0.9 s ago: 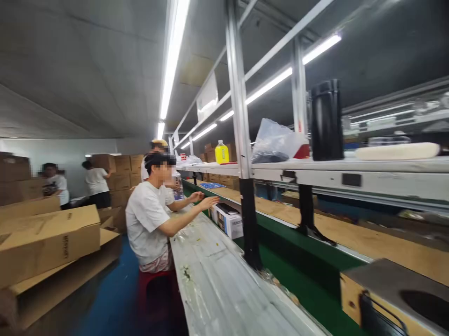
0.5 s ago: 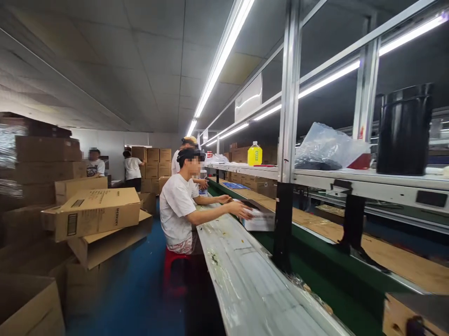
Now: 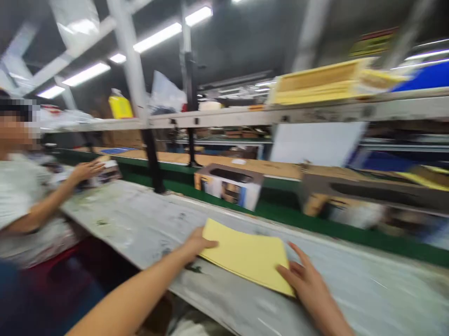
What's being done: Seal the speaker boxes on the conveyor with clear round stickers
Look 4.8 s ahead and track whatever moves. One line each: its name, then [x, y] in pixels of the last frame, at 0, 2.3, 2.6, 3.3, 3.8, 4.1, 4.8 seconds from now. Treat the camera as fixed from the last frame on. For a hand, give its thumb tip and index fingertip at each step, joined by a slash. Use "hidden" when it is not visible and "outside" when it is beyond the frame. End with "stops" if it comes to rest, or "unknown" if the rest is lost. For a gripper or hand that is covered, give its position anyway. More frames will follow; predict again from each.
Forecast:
yellow sticker sheets: [246, 256] [247, 240] [251, 238] [251, 242] [252, 242] [251, 238] [250, 242]
right hand: [276, 260]/[283, 244] [281, 240]/[276, 236] [279, 238]/[270, 234] [267, 235]/[263, 236] [268, 237]/[262, 238] [276, 228]/[276, 231] [275, 251]/[258, 231]

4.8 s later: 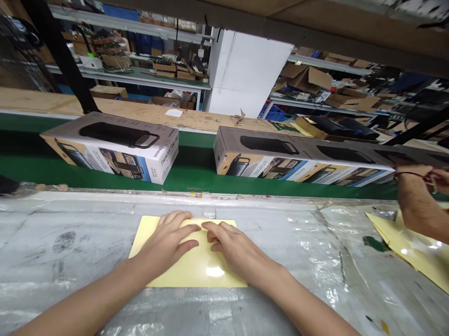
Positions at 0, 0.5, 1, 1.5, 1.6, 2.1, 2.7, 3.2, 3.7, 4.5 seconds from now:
yellow sticker sheets: [189, 254] [185, 246] [187, 239] [186, 242] [187, 241] [231, 224] stops
printed speaker box: [263, 154] [263, 154] [263, 154] [263, 154] [263, 154] [257, 148] [248, 149] [248, 149] [245, 150] [234, 152]
clear round sticker: hidden hidden hidden hidden hidden [252, 173] [204, 129] [202, 130] hidden hidden
left hand: [194, 238]/[198, 231] [195, 239]/[200, 228] [192, 239]/[198, 226] [192, 237]/[198, 228] [191, 238]/[199, 232] [216, 157]/[207, 148] [219, 145]/[208, 134] [216, 145]/[205, 134] [211, 146]/[199, 137] [205, 143]/[196, 133]
right hand: [218, 243]/[199, 227] [212, 255]/[199, 235] [211, 252]/[200, 228] [225, 246]/[205, 233] [229, 240]/[219, 226] [259, 161]/[266, 142] [205, 130]/[202, 114] [204, 131]/[199, 115] [207, 127]/[202, 112] [245, 136]/[254, 107]

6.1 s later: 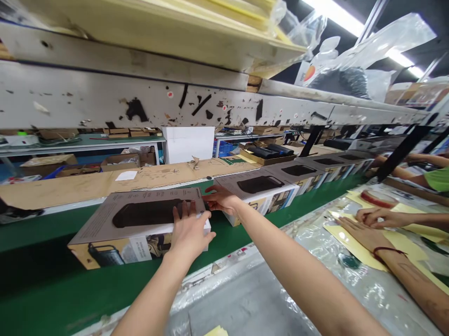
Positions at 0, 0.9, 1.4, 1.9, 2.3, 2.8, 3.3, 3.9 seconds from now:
yellow sticker sheets: [217, 331] [217, 331] outside outside outside outside outside outside
printed speaker box: [144, 227] [138, 230] [84, 300] stops
left hand: [210, 233]/[209, 219] [197, 222]/[199, 210] outside outside outside outside outside outside
right hand: [198, 198]/[205, 193] [218, 308]/[202, 281] outside outside outside outside outside outside

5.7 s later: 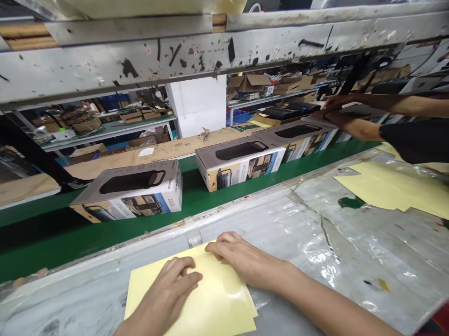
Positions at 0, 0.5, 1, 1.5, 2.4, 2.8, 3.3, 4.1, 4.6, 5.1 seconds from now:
yellow sticker sheets: [191, 297] [189, 301] [194, 296] [213, 242] stops
printed speaker box: [132, 191] [132, 191] [132, 191] [108, 190] [81, 192] stops
printed speaker box: [240, 161] [240, 161] [240, 161] [240, 161] [218, 156] [216, 158] [216, 161] [210, 167] [177, 171] [167, 173]
clear round sticker: hidden hidden [235, 217] [204, 192] [184, 160] hidden hidden hidden hidden hidden
left hand: [191, 282]/[199, 282] [192, 281]/[200, 280] [191, 276]/[201, 280] [162, 189]/[168, 189] [203, 167]/[191, 162] [201, 170]/[190, 163] [197, 170]/[183, 166] [191, 170]/[185, 163] [138, 177]/[137, 167] [208, 156]/[214, 152]
right hand: [226, 259]/[208, 257] [227, 259]/[206, 249] [240, 208]/[247, 186] [207, 181]/[214, 160] [186, 161]/[181, 146] [190, 157]/[181, 147] [186, 167]/[165, 161] [239, 150]/[249, 133] [212, 160]/[219, 138] [210, 154]/[215, 153]

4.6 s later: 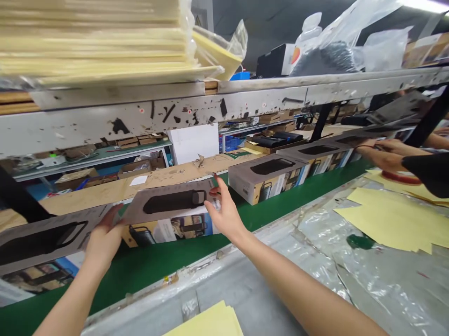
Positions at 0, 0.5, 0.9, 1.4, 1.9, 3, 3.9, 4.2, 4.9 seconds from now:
printed speaker box: [170, 212] [160, 213] [156, 216] [137, 216] [137, 216] [138, 221] [133, 224] [131, 224] [133, 228]
left hand: [126, 219]/[126, 207] [205, 191]/[211, 187] [199, 187]/[205, 187] [195, 193]/[201, 183] [189, 207]/[196, 200] [190, 186]/[191, 182] [188, 197]/[191, 192] [187, 197]/[190, 192] [172, 198]/[176, 192]
right hand: [209, 200]/[216, 176] [206, 192]/[212, 189] [212, 191]/[214, 189] [205, 192]/[206, 194] [190, 206]/[188, 202] [194, 193]/[202, 189] [189, 201]/[189, 198] [203, 235]/[186, 215] [220, 255]/[209, 249]

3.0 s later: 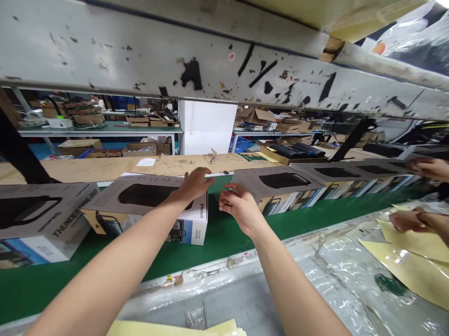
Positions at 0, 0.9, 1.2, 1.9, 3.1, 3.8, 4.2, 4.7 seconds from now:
yellow sticker sheets: [179, 329] [179, 329] [179, 329] [179, 329] outside outside stops
printed speaker box: [147, 207] [140, 209] [138, 209] [144, 217] [68, 256] outside stops
left hand: [208, 179]/[209, 175] [202, 191]/[205, 186] [201, 191]/[203, 186] [187, 189]/[190, 183] [150, 241]/[149, 217] outside outside outside
right hand: [221, 190]/[226, 187] [204, 196]/[204, 192] [213, 236]/[196, 210] [230, 262]/[217, 253] outside outside outside outside

